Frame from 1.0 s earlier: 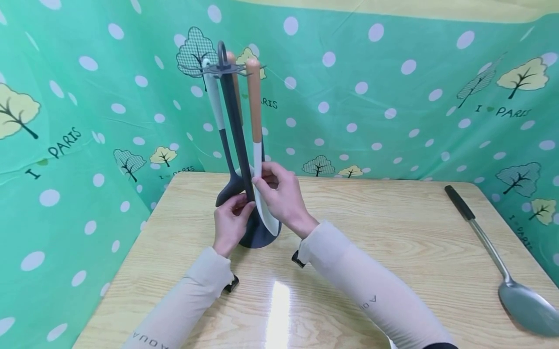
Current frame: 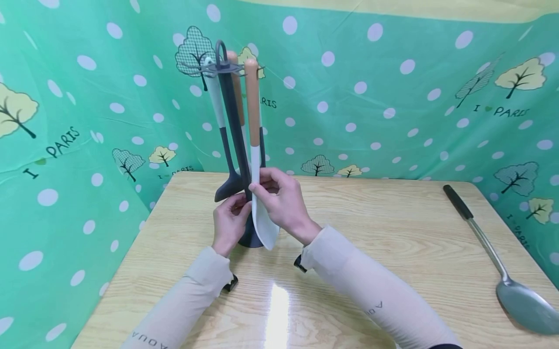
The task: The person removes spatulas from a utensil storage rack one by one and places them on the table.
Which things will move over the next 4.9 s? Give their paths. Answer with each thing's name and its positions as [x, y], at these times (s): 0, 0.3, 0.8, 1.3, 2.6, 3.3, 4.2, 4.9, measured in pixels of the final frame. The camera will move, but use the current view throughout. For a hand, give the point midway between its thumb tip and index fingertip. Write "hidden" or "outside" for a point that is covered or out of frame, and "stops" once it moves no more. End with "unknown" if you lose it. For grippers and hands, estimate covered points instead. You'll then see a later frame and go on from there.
white spatula with wooden handle: [255, 158] [255, 159] [255, 160] [259, 159] [297, 155] [326, 164] [370, 182] [403, 192]
right hand: [248, 181] [247, 182] [248, 183] [252, 181] [288, 178] [317, 185] [361, 199] [396, 206]

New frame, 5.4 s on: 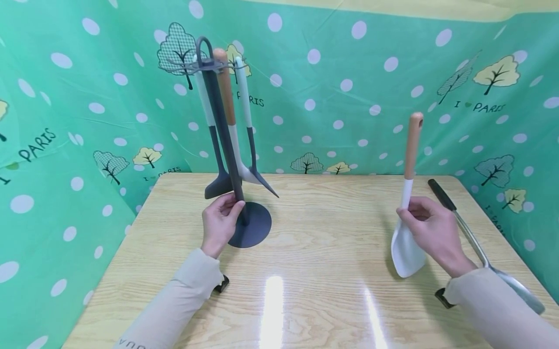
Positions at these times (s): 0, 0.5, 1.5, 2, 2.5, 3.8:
white spatula with wooden handle: [406, 195] [424, 205] [441, 226] [441, 233] [438, 241] [432, 243]
right hand: [400, 208] [418, 216] [437, 233] [437, 240] [439, 247] [432, 252]

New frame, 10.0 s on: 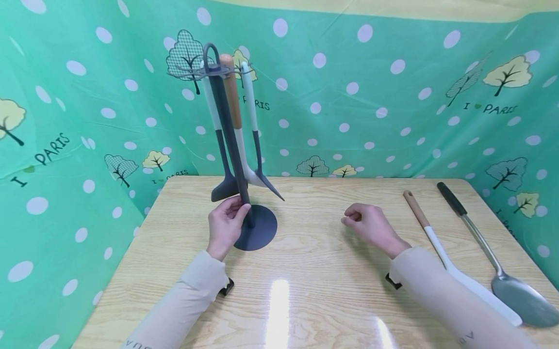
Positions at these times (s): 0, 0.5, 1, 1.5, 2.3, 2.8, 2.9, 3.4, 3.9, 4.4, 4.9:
right hand: [342, 220] [331, 217] [318, 210] [305, 203] [284, 184] [266, 174] [262, 171] [258, 159] [252, 161] stops

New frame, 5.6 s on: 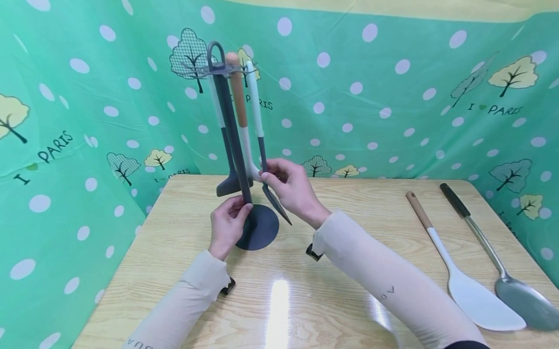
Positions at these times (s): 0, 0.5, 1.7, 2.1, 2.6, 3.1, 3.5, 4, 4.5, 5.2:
dark spatula with mint handle: [262, 149] [264, 152] [266, 158] [271, 155] [286, 157] [304, 160] [319, 168] [342, 174] [358, 178] [381, 186]
right hand: [256, 171] [259, 174] [259, 180] [263, 178] [278, 179] [296, 181] [311, 187] [334, 190] [350, 193] [373, 200]

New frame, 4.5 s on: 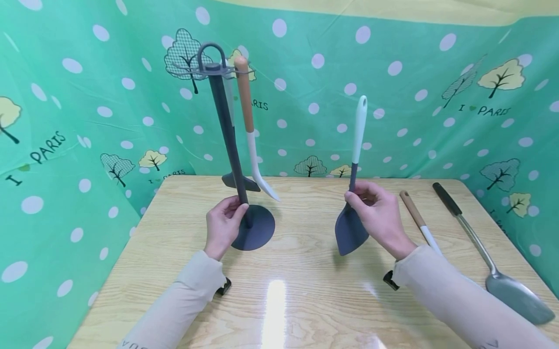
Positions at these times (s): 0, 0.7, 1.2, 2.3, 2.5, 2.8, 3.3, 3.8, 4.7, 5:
dark spatula with mint handle: [353, 177] [375, 186] [384, 192] [402, 216] [404, 221] [407, 229] [407, 237] [405, 243] stops
right hand: [345, 192] [367, 199] [377, 207] [399, 224] [401, 229] [404, 236] [406, 246] [405, 251] stops

